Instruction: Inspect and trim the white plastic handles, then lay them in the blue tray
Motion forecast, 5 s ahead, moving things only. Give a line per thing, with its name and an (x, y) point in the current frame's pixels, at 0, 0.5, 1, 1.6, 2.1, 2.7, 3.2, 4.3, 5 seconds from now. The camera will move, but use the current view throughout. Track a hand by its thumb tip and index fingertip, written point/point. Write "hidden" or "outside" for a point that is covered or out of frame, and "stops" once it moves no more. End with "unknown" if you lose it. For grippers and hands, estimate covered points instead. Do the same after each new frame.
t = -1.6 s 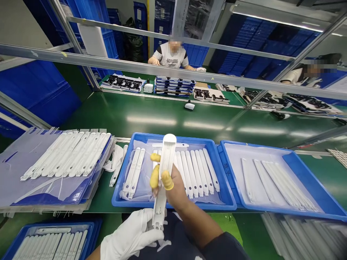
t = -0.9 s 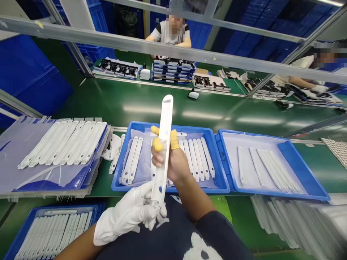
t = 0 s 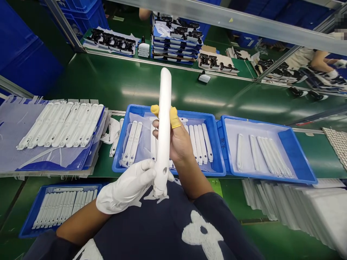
white plastic handle: (164, 132) (165, 125) (167, 129) (160, 138) (165, 137) (178, 153) (173, 152) (143, 137) (148, 139)
left hand: (158, 167)/(170, 177) (173, 176)/(165, 170) (159, 170)/(165, 192) (164, 188)/(162, 200) (165, 179)/(165, 175) (164, 185)/(151, 189) (161, 182)/(148, 187) (148, 152)/(144, 151) (163, 179)/(166, 187)
right hand: (169, 103)/(158, 102) (167, 105)/(162, 101) (179, 110)/(162, 113) (171, 106)/(159, 102) (164, 130)/(158, 119) (199, 112)/(176, 142) (165, 121)/(156, 112) (152, 135)/(156, 131) (174, 126)/(143, 124)

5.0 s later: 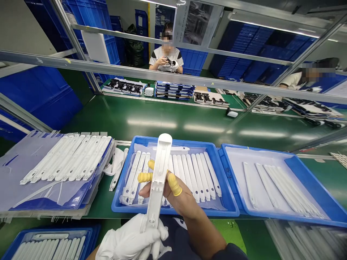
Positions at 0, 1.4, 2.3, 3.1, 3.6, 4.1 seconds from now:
white plastic handle: (158, 183) (160, 167) (164, 171) (164, 183) (172, 205) (170, 186)
left hand: (161, 227)/(164, 238) (152, 183)/(168, 205) (155, 205)/(166, 233) (160, 218)/(162, 209) (166, 247)/(170, 239) (159, 227)/(160, 209)
right hand: (171, 172)/(144, 166) (155, 151)/(155, 139) (169, 149)/(164, 144) (179, 167)/(168, 164) (205, 151)/(171, 179) (193, 148)/(171, 160)

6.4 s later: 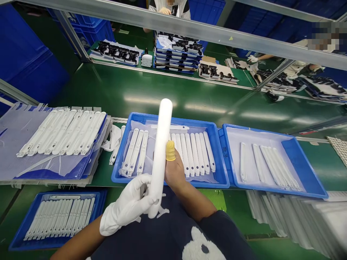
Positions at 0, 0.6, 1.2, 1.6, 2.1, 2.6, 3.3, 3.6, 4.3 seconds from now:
white plastic handle: (160, 157) (154, 161) (149, 156) stops
left hand: (157, 189)/(155, 181) (150, 147)/(152, 154) (150, 154)/(150, 148) (150, 155)/(153, 146) (150, 154)/(154, 146) (148, 154)/(150, 145) stops
right hand: (168, 139)/(158, 156) (162, 143)/(147, 157) (156, 146)/(147, 157) (156, 146)/(149, 158) (156, 146)/(151, 159) (155, 147)/(150, 160) (154, 143)/(145, 156) (153, 145)/(147, 158) (155, 140)/(144, 153)

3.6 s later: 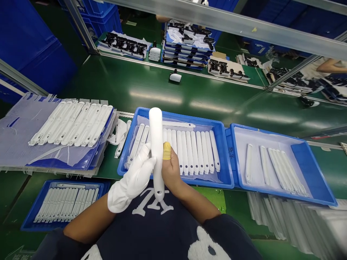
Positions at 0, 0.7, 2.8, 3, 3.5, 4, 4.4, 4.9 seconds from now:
right hand: (165, 143)/(157, 156) (167, 138)/(154, 150) (163, 141)/(150, 154) (166, 139)/(151, 151) (163, 140)/(155, 153) unknown

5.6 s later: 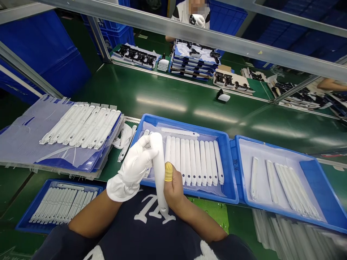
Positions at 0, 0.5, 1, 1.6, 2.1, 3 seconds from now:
white plastic handle: hidden (174, 157) (168, 155) stops
white plastic handle: (168, 153) (168, 153) (167, 158) (176, 151) (183, 165) (194, 180)
left hand: (160, 146)/(157, 142) (168, 161)/(162, 142) unknown
right hand: (165, 163)/(165, 179) (176, 150)/(167, 159) (164, 155)/(167, 150) (174, 146)/(174, 143) (187, 168)/(186, 153) (196, 142)/(180, 136)

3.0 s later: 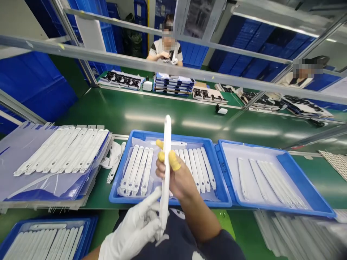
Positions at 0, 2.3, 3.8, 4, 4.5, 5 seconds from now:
white plastic handle: (166, 176) (161, 160) (176, 178) (171, 179) (166, 174) (154, 160)
left hand: (160, 220)/(163, 191) (167, 197)/(167, 176) unknown
right hand: (169, 146)/(157, 143) (162, 133)/(153, 135) (189, 152)/(178, 162) (201, 144)/(177, 166) (195, 144)/(175, 161) (165, 150)/(165, 147)

